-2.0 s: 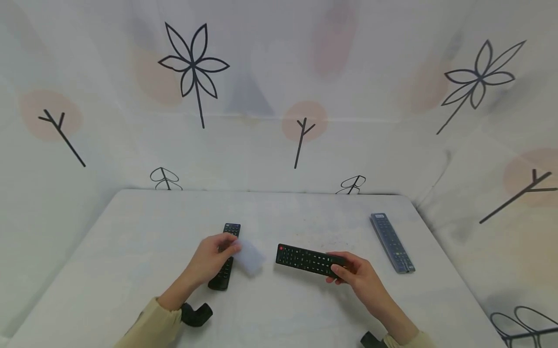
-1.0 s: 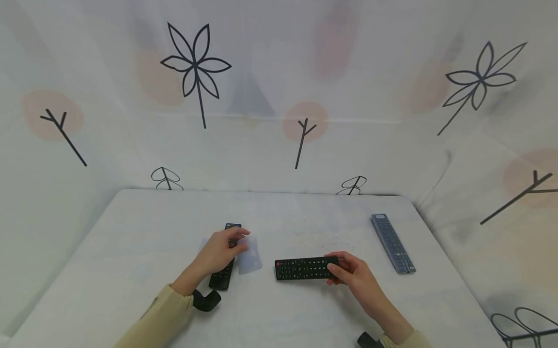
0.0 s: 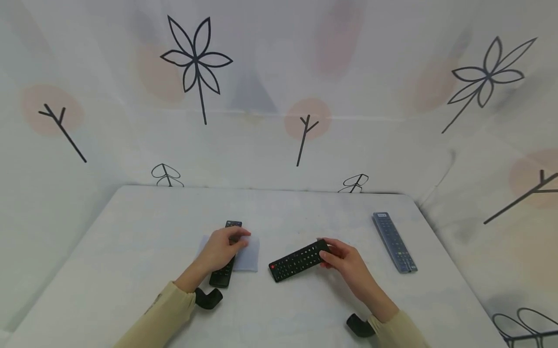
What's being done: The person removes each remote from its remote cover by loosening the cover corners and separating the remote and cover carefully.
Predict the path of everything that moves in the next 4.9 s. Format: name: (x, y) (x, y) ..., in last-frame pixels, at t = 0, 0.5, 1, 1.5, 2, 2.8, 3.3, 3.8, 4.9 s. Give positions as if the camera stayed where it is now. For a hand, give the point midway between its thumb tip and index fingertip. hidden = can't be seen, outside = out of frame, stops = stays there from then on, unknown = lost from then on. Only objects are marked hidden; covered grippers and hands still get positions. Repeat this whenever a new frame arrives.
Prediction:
short black remote with red button: (300, 260) (292, 257) (284, 253) (276, 251) (271, 249) stops
right hand: (327, 246) (316, 237) (304, 231) (295, 229) (290, 227) (283, 229) (286, 228) (301, 224) (386, 225)

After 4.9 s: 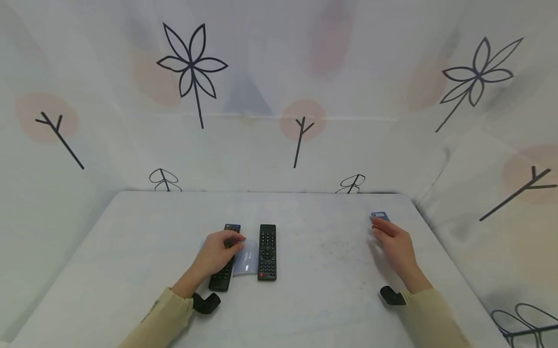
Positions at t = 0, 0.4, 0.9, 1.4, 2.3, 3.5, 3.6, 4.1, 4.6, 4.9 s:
long black remote with white label: (382, 218) (382, 218) (390, 242) (388, 243) (376, 242) (322, 259) (317, 262) (303, 269) (302, 274) (300, 280)
long translucent bluish remote cover: (382, 218) (382, 218) (390, 242) (388, 243) (376, 242) (322, 259) (317, 262) (303, 269) (302, 274) (300, 280)
left hand: (251, 244) (251, 245) (252, 245) (252, 245) (252, 244) (264, 242) (267, 243) (279, 245) (280, 247) (281, 252)
right hand: (384, 224) (408, 232) (409, 240) (404, 238) (386, 238) (331, 255) (327, 257) (314, 264) (312, 270) (310, 275)

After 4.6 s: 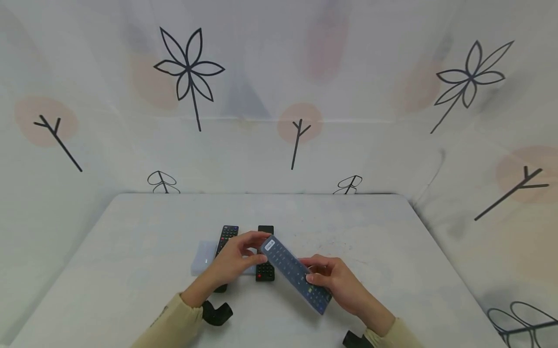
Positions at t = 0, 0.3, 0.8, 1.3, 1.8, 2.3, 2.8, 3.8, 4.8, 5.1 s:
long black remote with white label: (296, 274) (295, 279) (290, 274) (280, 257) (279, 256) (283, 267) stops
long translucent bluish remote cover: (296, 274) (295, 279) (290, 274) (280, 257) (279, 254) (283, 273) (279, 276) stops
left hand: (277, 248) (278, 252) (276, 250) (277, 246) (283, 246) (287, 247) (290, 252) stops
right hand: (309, 271) (307, 275) (299, 271) (293, 260) (290, 258) (294, 258) (293, 259) (295, 252) stops

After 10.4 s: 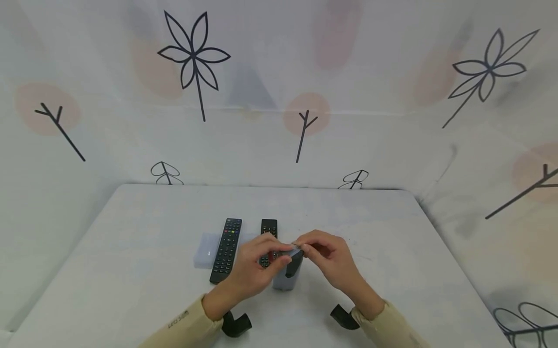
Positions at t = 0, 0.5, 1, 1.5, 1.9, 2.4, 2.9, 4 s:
left hand: (299, 256) (298, 253) (296, 248) stops

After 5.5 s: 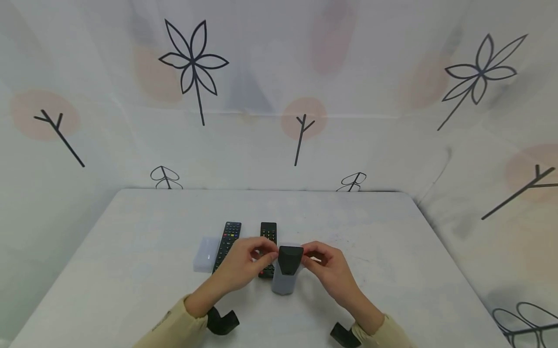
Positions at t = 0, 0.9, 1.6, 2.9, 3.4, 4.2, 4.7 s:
left hand: (286, 255) (283, 258) (284, 261) (283, 268) (282, 273) stops
right hand: (306, 257) (304, 258) (303, 260) (303, 269) (302, 273) stops

